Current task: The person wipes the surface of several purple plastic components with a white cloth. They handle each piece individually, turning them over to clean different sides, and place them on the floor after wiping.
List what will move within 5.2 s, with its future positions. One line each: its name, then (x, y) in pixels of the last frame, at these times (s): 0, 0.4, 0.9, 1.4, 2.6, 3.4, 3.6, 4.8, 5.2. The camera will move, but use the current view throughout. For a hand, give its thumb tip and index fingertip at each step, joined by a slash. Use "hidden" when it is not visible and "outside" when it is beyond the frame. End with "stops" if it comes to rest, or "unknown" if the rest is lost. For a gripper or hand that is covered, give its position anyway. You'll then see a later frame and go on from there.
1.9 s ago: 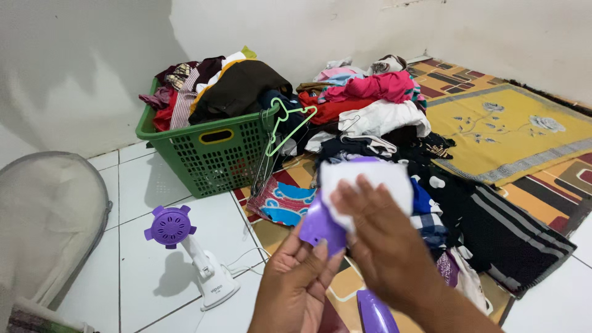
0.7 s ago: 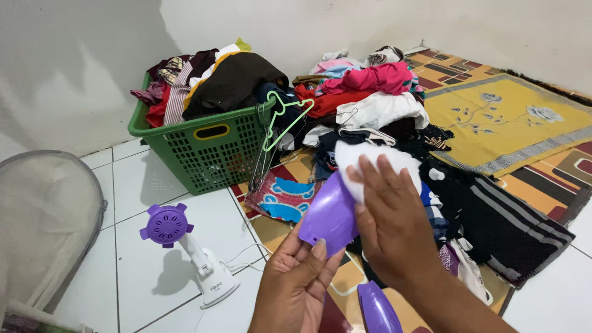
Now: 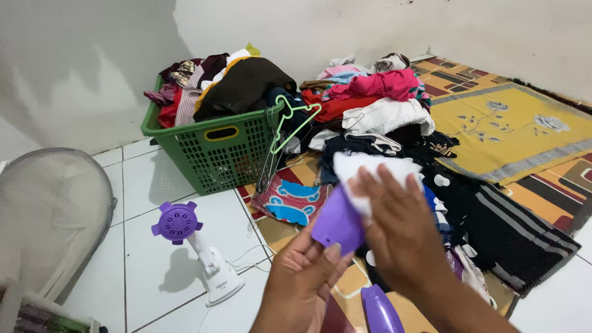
purple plastic fan blade: (344, 215) (346, 202) (346, 210) (332, 209) (359, 206) (364, 241) (356, 235) (368, 221) (371, 232)
white wiping cloth: (376, 178) (349, 207) (358, 204) (371, 192) (329, 215) (375, 219) (393, 214) (323, 220) (323, 220)
left hand: (338, 249)/(331, 210) (328, 245)/(327, 217) (329, 247)/(331, 219) (307, 236)/(315, 210) (315, 239)/(319, 207) (338, 261)/(341, 229) (336, 258)/(340, 221) (326, 245)/(326, 229) (322, 260)/(320, 225)
right hand: (369, 219)/(356, 183) (346, 265)/(322, 228) (349, 254)/(329, 218) (369, 242)/(347, 212) (325, 278)/(320, 217) (384, 207)/(374, 183) (344, 240)/(338, 202) (336, 282)/(307, 241) (328, 281)/(308, 236)

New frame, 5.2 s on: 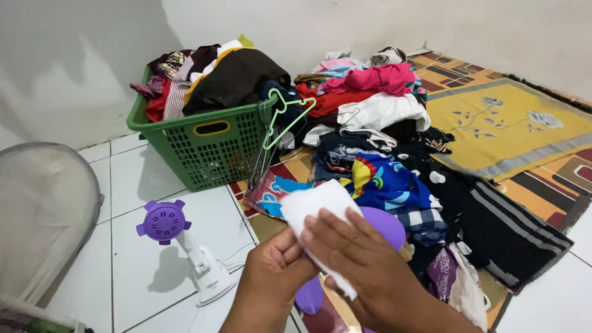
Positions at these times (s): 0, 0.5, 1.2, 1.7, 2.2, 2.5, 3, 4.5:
purple plastic fan blade: (370, 229) (337, 233) (316, 255) (313, 255) (314, 243) (310, 241) (314, 237) (338, 236)
white wiping cloth: (322, 217) (332, 211) (335, 231) (317, 217) (329, 214) (310, 210) (331, 227) (366, 216)
left hand: (319, 258)/(318, 222) (323, 238)/(331, 232) (325, 252)/(322, 238) (324, 249)/(319, 242) (316, 246)/(316, 235) (308, 243)/(308, 226) (296, 237)/(295, 238) (321, 249)/(322, 233)
right hand: (326, 280)/(306, 234) (317, 273)/(308, 227) (330, 269)/(316, 223) (331, 268)/(328, 228) (358, 246)/(327, 213) (344, 250)/(316, 209) (347, 253)/(332, 207) (373, 234)/(354, 200)

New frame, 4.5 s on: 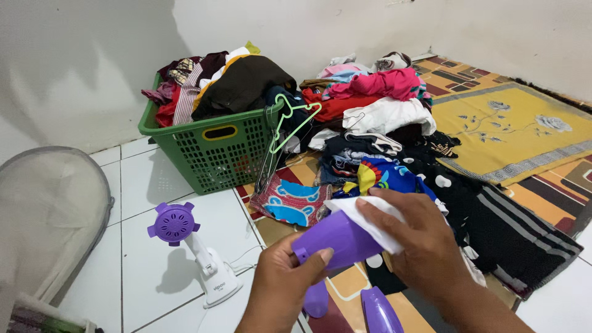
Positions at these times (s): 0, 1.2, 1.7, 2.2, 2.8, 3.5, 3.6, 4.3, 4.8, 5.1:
purple plastic fan blade: (344, 239) (349, 218) (342, 231) (354, 229) (342, 230) (346, 235) (348, 240) (324, 233) (321, 232) (346, 218)
white wiping cloth: (372, 218) (307, 235) (368, 195) (320, 243) (378, 191) (368, 194) (357, 198) (355, 218) (336, 204) (300, 241)
left hand: (328, 252)/(328, 236) (323, 262)/(318, 241) (330, 260)/(326, 240) (327, 264)/(323, 246) (324, 261)/(317, 247) (335, 268)/(328, 255) (341, 264)/(330, 254) (313, 242)/(311, 243) (328, 254)/(337, 240) (324, 265)/(328, 254)
right hand: (379, 237)/(360, 203) (332, 294)/(298, 256) (375, 231)/(366, 192) (328, 281)/(304, 247) (393, 205)/(376, 194) (386, 206)/(372, 195) (378, 210)/(371, 195) (374, 226)/(353, 196) (362, 241)/(335, 212) (329, 278)/(301, 258)

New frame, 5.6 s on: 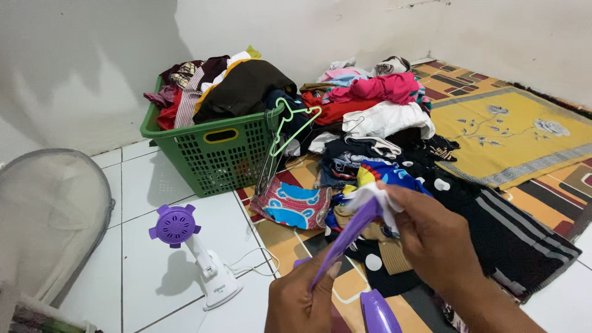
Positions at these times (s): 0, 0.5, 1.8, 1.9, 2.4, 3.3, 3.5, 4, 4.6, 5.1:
purple plastic fan blade: (346, 239) (345, 234) (356, 218) (335, 245) (343, 251) (332, 238) (353, 219) (335, 236) (355, 255) (366, 241)
white wiping cloth: (376, 200) (323, 229) (312, 234) (337, 211) (349, 223) (350, 202) (308, 225) (360, 194) (384, 213) (386, 192)
left hand: (335, 264)/(336, 241) (330, 271)/(329, 257) (333, 267)/(332, 248) (340, 266)/(343, 252) (340, 269)/(342, 240) (342, 263)/(348, 240) (331, 268)/(334, 249) (339, 264)/(344, 246) (341, 273)/(352, 235) (346, 281)/(344, 238)
right hand: (396, 213)/(386, 185) (345, 247)/(327, 232) (330, 263)/(309, 244) (360, 232)/(342, 208) (371, 230)/(356, 208) (366, 248)/(350, 213) (334, 277)/(309, 240) (373, 225)/(359, 197) (383, 220)/(381, 216) (396, 209)/(398, 191)

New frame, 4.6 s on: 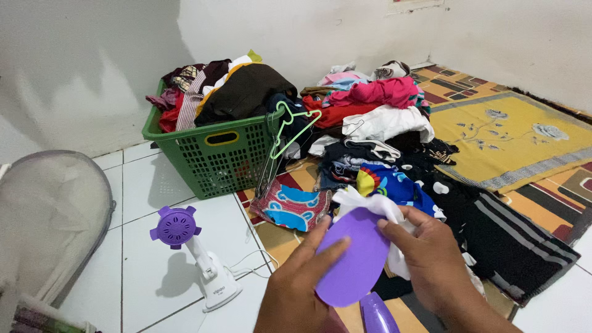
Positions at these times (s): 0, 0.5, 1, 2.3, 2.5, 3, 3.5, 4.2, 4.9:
purple plastic fan blade: (353, 255) (364, 242) (339, 211) (332, 253) (338, 256) (335, 241) (327, 265) (347, 257) (330, 235)
white wiping cloth: (381, 215) (384, 194) (313, 239) (349, 211) (357, 205) (307, 248) (321, 240) (368, 205) (317, 231)
left hand: (339, 273)/(350, 236) (344, 281)/(342, 239) (312, 259)/(310, 231) (305, 283)/(308, 244) (314, 291)/(316, 249) (298, 281)/(301, 252) (311, 289)/(312, 250) (345, 288)/(338, 251) (327, 297)/(323, 249)
right hand: (381, 222)/(379, 217) (393, 211)/(395, 193) (322, 283)/(308, 262) (371, 243)/(346, 224) (366, 237)/(351, 213) (317, 306)/(303, 267) (338, 258)/(331, 242) (376, 229)/(380, 215) (329, 280)/(299, 256)

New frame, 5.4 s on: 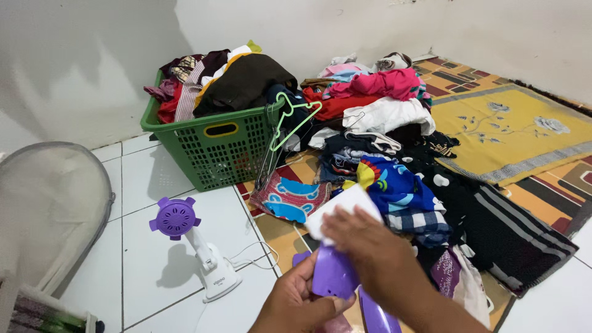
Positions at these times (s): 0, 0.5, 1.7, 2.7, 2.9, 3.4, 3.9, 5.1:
purple plastic fan blade: (339, 259) (338, 247) (328, 264) (322, 245) (323, 218) (319, 241) (317, 230) (307, 242)
white wiping cloth: (344, 215) (337, 204) (351, 237) (342, 213) (305, 242) (340, 199) (316, 221) (372, 283)
left hand: (340, 305)/(336, 252) (342, 298)/(339, 243) (291, 276)/(309, 249) (312, 261)/(329, 255) (303, 266)/(311, 256) (308, 276)/(320, 248) (304, 274)/(314, 250) (291, 263)/(294, 250)
right hand: (348, 247)/(326, 229) (342, 241)/(322, 213) (366, 250)/(348, 234) (333, 253)/(329, 211) (318, 293)/(296, 256) (340, 239)/(335, 201) (319, 271)/(305, 228) (365, 262)/(359, 267)

